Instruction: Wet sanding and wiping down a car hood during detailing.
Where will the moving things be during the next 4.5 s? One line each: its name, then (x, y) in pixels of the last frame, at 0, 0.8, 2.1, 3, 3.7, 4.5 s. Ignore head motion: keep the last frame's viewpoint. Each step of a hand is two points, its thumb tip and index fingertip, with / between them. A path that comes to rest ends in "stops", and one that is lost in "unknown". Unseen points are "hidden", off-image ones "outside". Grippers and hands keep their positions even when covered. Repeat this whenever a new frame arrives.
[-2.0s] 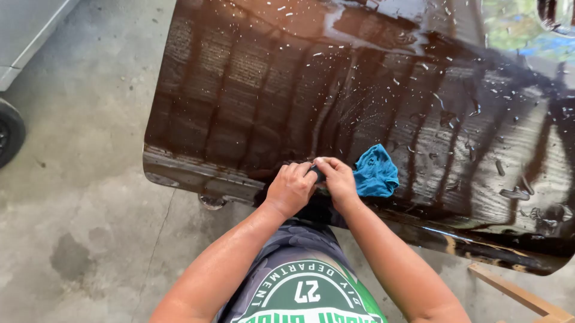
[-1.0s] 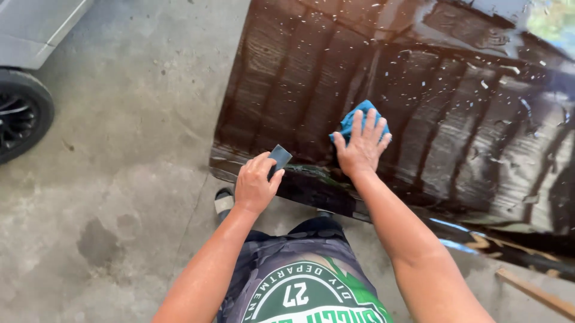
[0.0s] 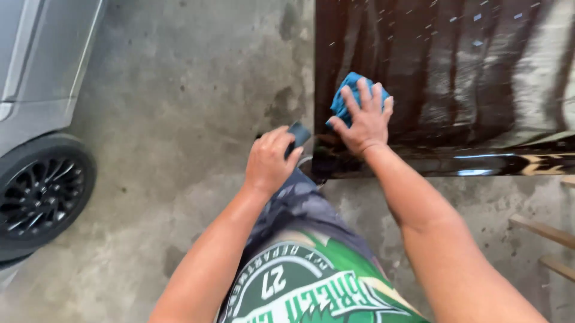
blue microfiber cloth: (358, 99) (366, 50) outside outside outside (443, 70)
small gray sanding block: (296, 136) (345, 15) outside outside outside outside
left hand: (300, 151)/(292, 140) (333, 35)/(335, 18) outside outside outside outside
right hand: (332, 121)/(344, 88) (327, 70)/(357, 45) outside outside outside (439, 50)/(454, 84)

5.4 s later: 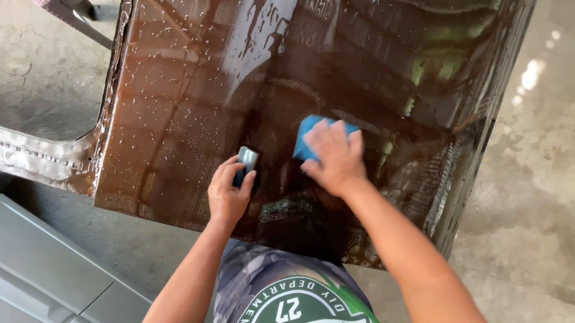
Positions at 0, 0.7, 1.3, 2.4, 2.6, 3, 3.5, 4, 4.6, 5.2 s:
blue microfiber cloth: (323, 138) (277, 181) (404, 141) (393, 140) stops
small gray sanding block: (246, 161) (242, 166) (271, 181) (227, 179) (224, 182) (217, 186) (218, 186) (220, 186) (261, 201) (275, 197)
left hand: (252, 172)/(241, 165) (249, 177)/(238, 171) (274, 195)/(266, 186) (221, 193)/(220, 182) (216, 196)/(216, 184) (208, 199)/(209, 188) (209, 199)/(210, 187) (209, 195)/(213, 191) (252, 208)/(252, 205) (267, 210)/(268, 200)
right hand: (306, 167)/(310, 134) (266, 212)/(259, 181) (378, 141)/(408, 123) (274, 190)/(295, 167) (271, 199)/(293, 177) (269, 203)/(291, 181) (268, 207)/(291, 186) (269, 207)/(290, 186) (269, 211)/(291, 190) (289, 216)/(296, 195)

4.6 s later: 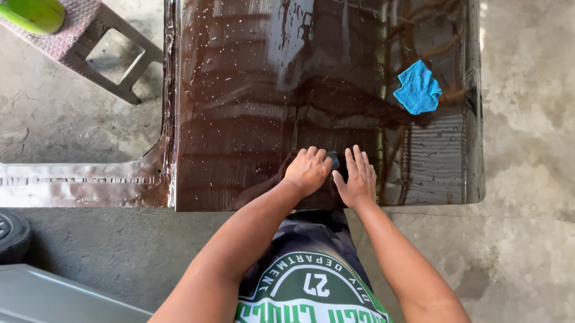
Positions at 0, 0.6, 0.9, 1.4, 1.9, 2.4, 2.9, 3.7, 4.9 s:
blue microfiber cloth: (417, 88) (417, 88) (417, 88) (362, 75) (390, 115) (415, 99) stops
small gray sanding block: (332, 161) (341, 155) (342, 154) (346, 165) (348, 158) (382, 150) (395, 153) (371, 103) (384, 150)
left hand: (325, 170)/(323, 167) (337, 169)/(336, 159) (343, 167)/(338, 160) (350, 178)/(344, 172) (351, 171)/(346, 163) (380, 166)/(382, 153) (386, 167)/(391, 156) (373, 116)/(373, 106) (377, 161)/(379, 148)
right hand: (335, 173)/(349, 149) (357, 169)/(359, 149) (406, 129)/(422, 105) (346, 94)/(353, 64) (382, 137)/(380, 110) (399, 104)/(413, 82) stops

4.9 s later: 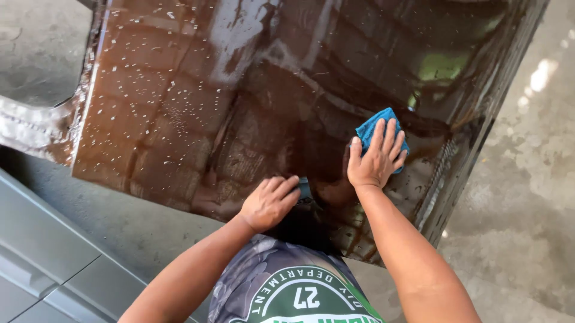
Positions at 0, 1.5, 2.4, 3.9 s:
blue microfiber cloth: (383, 137) (128, 173) (232, 176) (245, 119)
small gray sanding block: (302, 188) (89, 154) (143, 138) (191, 140)
left hand: (291, 196)/(296, 185) (91, 169)/(86, 156) (137, 152)/(136, 147) (180, 145)/(179, 132)
right hand: (355, 139)/(382, 119) (127, 197)/(119, 166) (216, 181)/(241, 161) (229, 138)/(242, 108)

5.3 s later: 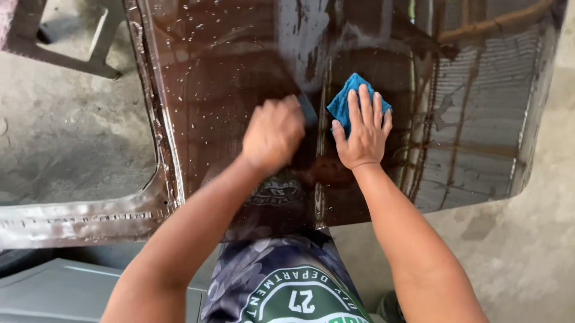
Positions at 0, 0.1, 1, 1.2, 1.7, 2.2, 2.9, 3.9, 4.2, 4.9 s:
small gray sanding block: (305, 110) (322, 161) (288, 78) (312, 164) (318, 154) (326, 125) (265, 69) (256, 136) (267, 166) (252, 195)
left hand: (298, 131)/(301, 120) (306, 162)/(311, 154) (279, 94)/(276, 82) (293, 173)/(302, 163) (300, 169)/(311, 159) (312, 142)/(318, 130) (264, 92)/(257, 89) (257, 155)/(250, 148) (267, 186)/(264, 176) (247, 213)/(246, 202)

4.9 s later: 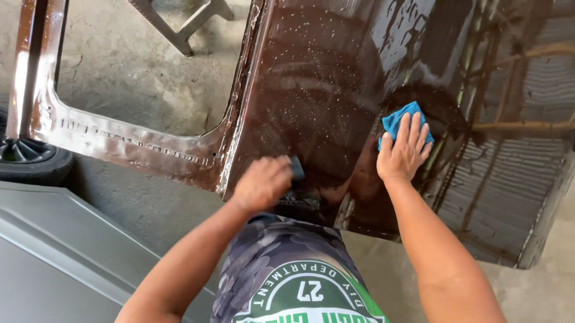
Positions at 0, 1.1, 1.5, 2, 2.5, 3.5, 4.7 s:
blue microfiber cloth: (406, 127) (326, 140) (281, 197) (392, 167) (393, 137) (407, 91) (408, 91)
small gray sanding block: (296, 169) (222, 158) (238, 157) (308, 192) (307, 146) (296, 74) (366, 105)
left hand: (285, 184)/(289, 173) (225, 170)/(218, 156) (239, 170)/(235, 157) (292, 203)/(293, 199) (301, 158)/(302, 150) (297, 87)/(294, 79) (350, 115)/(351, 110)
right hand: (385, 135)/(407, 115) (296, 152)/(323, 129) (263, 216)/(266, 187) (365, 172)/(393, 155) (368, 151)/(388, 125) (379, 102)/(408, 79) (380, 102)/(410, 81)

